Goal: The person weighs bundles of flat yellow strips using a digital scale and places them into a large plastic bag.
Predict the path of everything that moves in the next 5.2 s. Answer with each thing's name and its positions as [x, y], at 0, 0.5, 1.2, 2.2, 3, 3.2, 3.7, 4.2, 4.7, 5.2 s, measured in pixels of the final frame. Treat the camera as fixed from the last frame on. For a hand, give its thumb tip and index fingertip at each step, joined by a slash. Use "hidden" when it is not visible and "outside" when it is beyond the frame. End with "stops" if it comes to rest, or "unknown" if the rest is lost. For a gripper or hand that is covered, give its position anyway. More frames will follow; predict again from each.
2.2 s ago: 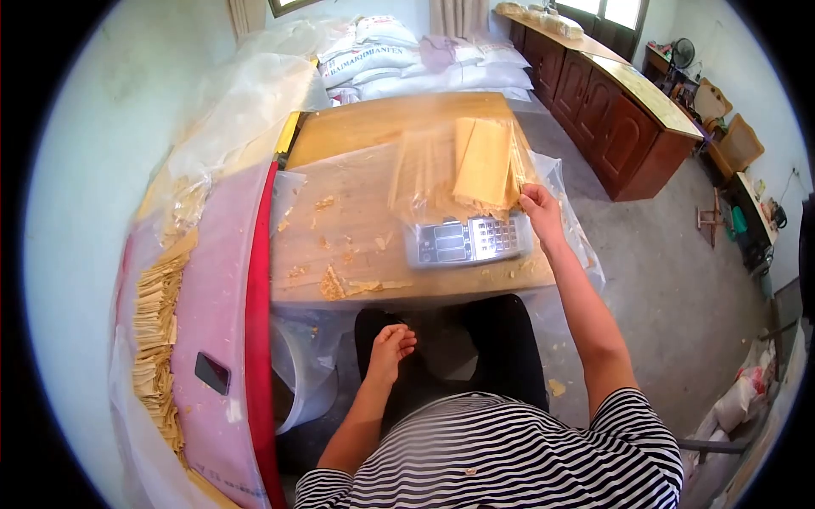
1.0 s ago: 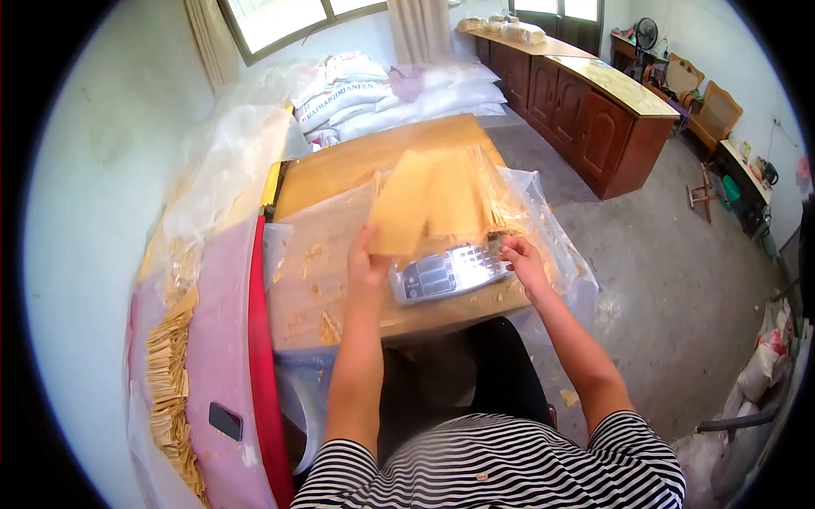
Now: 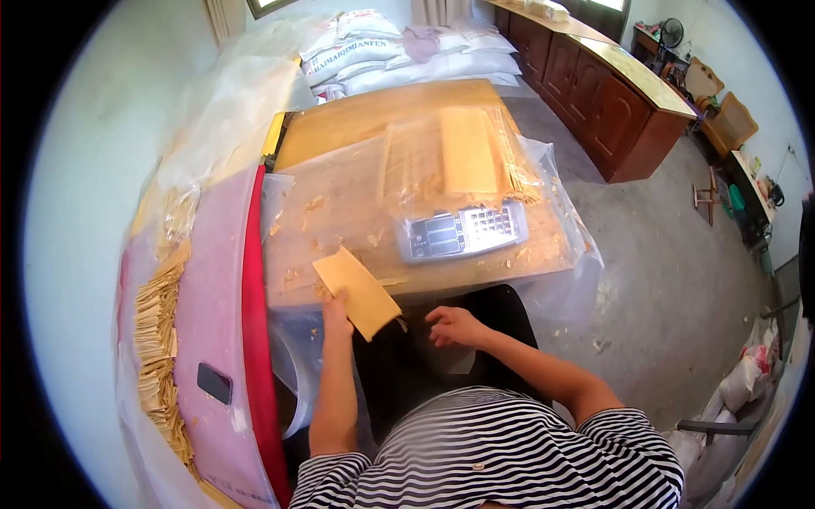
stack of flat yellow sheets: [470, 151] [470, 151] [471, 149] [474, 157] [482, 163] stops
folded yellow sheet: [358, 293] [359, 278] [351, 272] [352, 265] [352, 265] [352, 265] [352, 265] [340, 202] [474, 168] [472, 170]
folded yellow sheet: [469, 150] [469, 150] [468, 148] [467, 153] [431, 150] [346, 174] [307, 268] stops
left hand: [346, 288]/[344, 279] [350, 271]/[344, 261] [331, 256]/[321, 249] [444, 170]/[436, 160] [392, 176]/[390, 156] [326, 216]/[321, 194] [321, 302]/[317, 290] [319, 210]/[322, 212] [438, 179]/[445, 158] [409, 188]/[408, 173]
right hand: [434, 330]/[427, 321] [460, 214]/[461, 192] [476, 173]/[486, 155] [516, 180]/[518, 172] [510, 194]/[509, 186] [510, 205]/[509, 200] [471, 274]/[467, 271] [475, 282]/[471, 279] [494, 288]/[489, 286] [509, 271]/[505, 270]

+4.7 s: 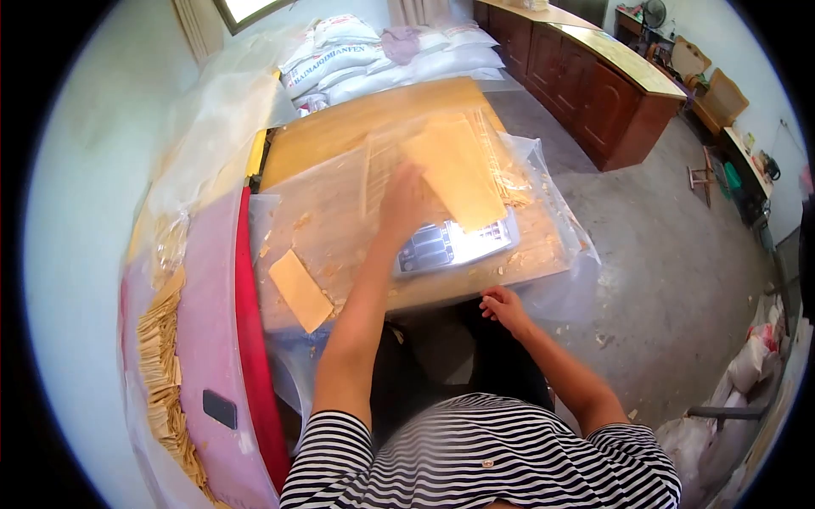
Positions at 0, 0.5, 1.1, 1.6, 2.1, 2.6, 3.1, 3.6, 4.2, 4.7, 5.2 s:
stack of flat yellow sheets: [470, 169] [470, 169] [465, 171] [457, 164] [443, 184] [428, 266] [434, 272] [426, 318] [343, 316] [326, 281] [297, 296]
left hand: [416, 193]/[422, 171] [387, 205]/[386, 190] [455, 212]/[442, 190] [440, 179]/[423, 157] [439, 196]/[436, 175] [424, 280]/[422, 262] [422, 273]/[419, 252] [416, 292]/[435, 284] [332, 293]/[346, 283] [298, 300]/[308, 284] [317, 299]/[332, 288]
right hand: [485, 298]/[481, 296] [500, 279]/[496, 278] [507, 215]/[502, 209] [496, 184]/[503, 168] [468, 206]/[480, 183] [441, 283]/[439, 261] [444, 288]/[448, 266] [452, 288]/[439, 284] [384, 282]/[382, 270] [354, 261]/[356, 250] [370, 307]/[368, 302]

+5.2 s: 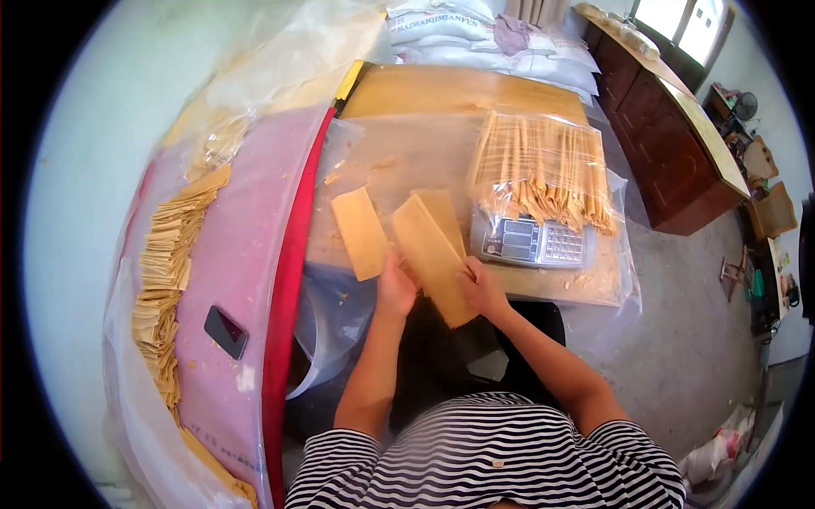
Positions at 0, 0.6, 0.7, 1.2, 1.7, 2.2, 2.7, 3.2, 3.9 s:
stack of flat yellow sheets: [442, 229] [442, 229] [442, 229] [442, 229] [467, 243] [524, 247] stops
pale yellow folded sheet: hidden hidden hidden hidden hidden hidden hidden [553, 231] [446, 280]
left hand: [395, 250]/[412, 244] [440, 272]/[449, 261] [438, 272]/[446, 262] [401, 256]/[418, 247] [427, 246]/[421, 229] [456, 250]/[448, 233] [471, 262]/[467, 247] [529, 269]/[534, 266] [479, 274]/[500, 279]
right hand: [453, 277]/[449, 271] [455, 281]/[448, 279] [452, 282]/[447, 275] [461, 258]/[459, 241] [478, 246]/[478, 236] [568, 214]/[577, 206] [575, 207]/[578, 205] [551, 270]/[554, 266] [500, 361]/[502, 341]

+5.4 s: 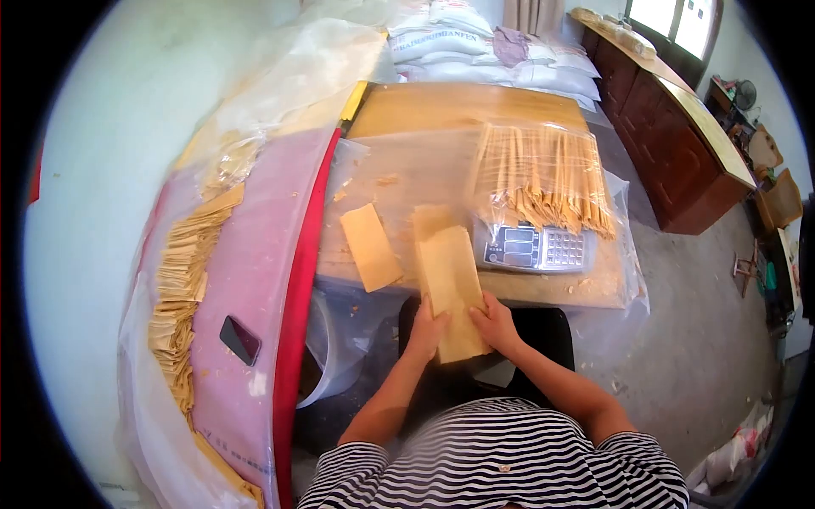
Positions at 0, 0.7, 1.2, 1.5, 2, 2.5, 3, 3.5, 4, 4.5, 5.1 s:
stack of flat yellow sheets: [436, 229] [436, 229] [436, 229] [436, 229] [459, 245] [542, 179] [561, 185] [548, 184] [549, 183] [536, 184] [539, 188]
folded yellow sheet: [371, 247] [362, 243] [351, 210] [435, 258] [438, 245] hidden hidden hidden hidden hidden hidden
pale yellow folded sheet: [453, 293] [387, 227] stops
left hand: [447, 310]/[444, 291] [370, 264]/[356, 251] [349, 231]/[344, 224] [423, 277]/[416, 268] [429, 274]/[419, 265] [508, 193]/[502, 175] [518, 207]/[505, 196] [511, 202]/[505, 197] [519, 204]/[515, 197] [490, 198]/[490, 189] [514, 212]/[509, 196]
right hand: [472, 310]/[474, 296] [488, 329]/[486, 319] [489, 333]/[486, 325] [483, 307]/[486, 295] [447, 273]/[454, 266] [540, 210]/[553, 195] [577, 227]/[576, 221] [583, 224]/[576, 223] [580, 216]/[570, 215] [571, 216]/[561, 211] [557, 195]/[549, 193]

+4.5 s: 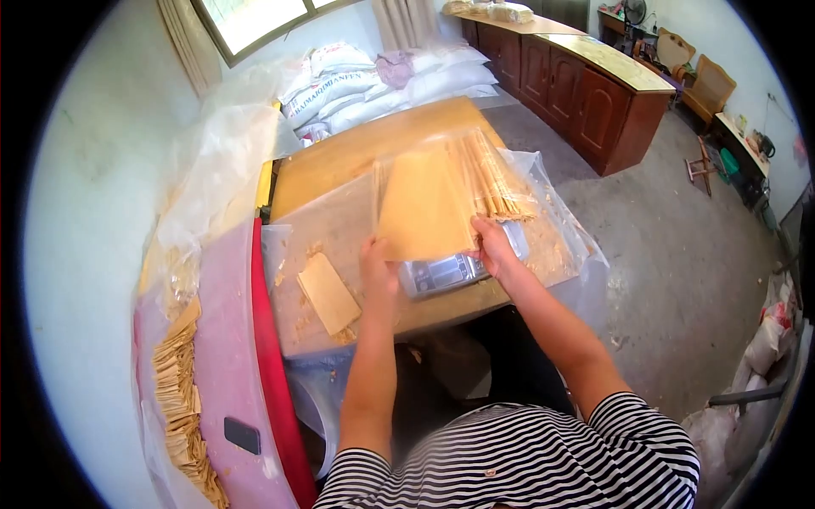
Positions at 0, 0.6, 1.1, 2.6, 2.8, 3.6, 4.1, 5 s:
clear plastic bag of yellow strips: [456, 185] [456, 185] [456, 185] [456, 185] [456, 185] [456, 185] [452, 179] [425, 207]
stack of flat yellow sheets: [427, 206] [430, 208] [455, 274] [552, 267] [539, 238] [522, 226] [511, 235] hidden
left hand: [385, 240]/[385, 231] [414, 242]/[407, 228] [441, 266]/[442, 257] [497, 175]/[485, 173] [496, 170]/[492, 160] [492, 183]/[486, 164] [468, 181]/[468, 178] [473, 189]/[471, 186]
right hand: [473, 219]/[465, 218] [446, 209]/[442, 209] [461, 291]/[460, 264] [553, 285]/[556, 259] [538, 257]/[538, 231] [510, 228]/[514, 204] [503, 219]/[511, 200] [467, 182]/[467, 176]

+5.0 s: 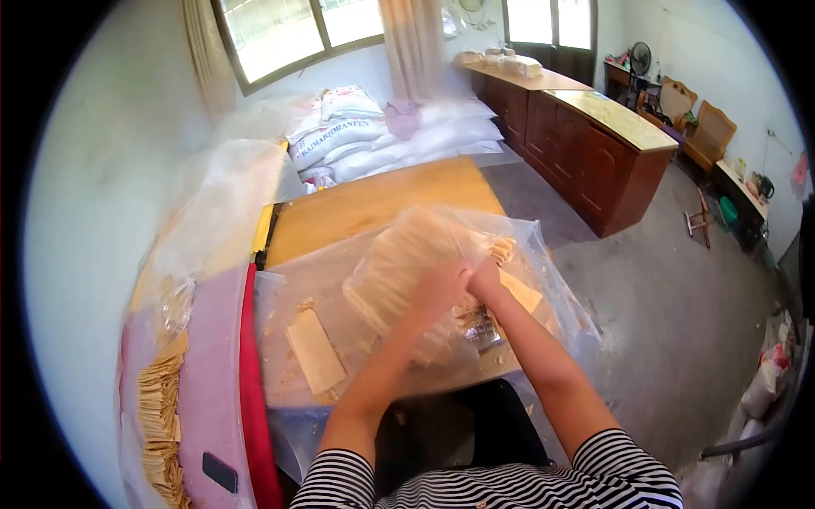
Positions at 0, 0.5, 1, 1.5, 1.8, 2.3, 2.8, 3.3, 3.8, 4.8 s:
clear plastic bag of yellow strips: [418, 277] [433, 287] [440, 286] [428, 278] [433, 271] [426, 260] [426, 261] [421, 268] [426, 268] [419, 285]
left hand: [465, 270]/[464, 267] [414, 214]/[413, 213] [437, 214]/[432, 216] [459, 365]/[464, 344] [423, 348]/[435, 336] [400, 332]/[395, 304] [406, 329]/[408, 293] [514, 464]/[533, 455] [483, 440]/[495, 426] [397, 404]/[401, 393]
right hand: [461, 258]/[462, 251] [463, 272]/[464, 257] [435, 241]/[436, 230] [467, 299]/[472, 276] [464, 322]/[467, 300] [427, 306]/[434, 297] [434, 300]/[437, 291] [427, 294]/[427, 286] [433, 278]/[431, 267] [438, 420]/[435, 397]

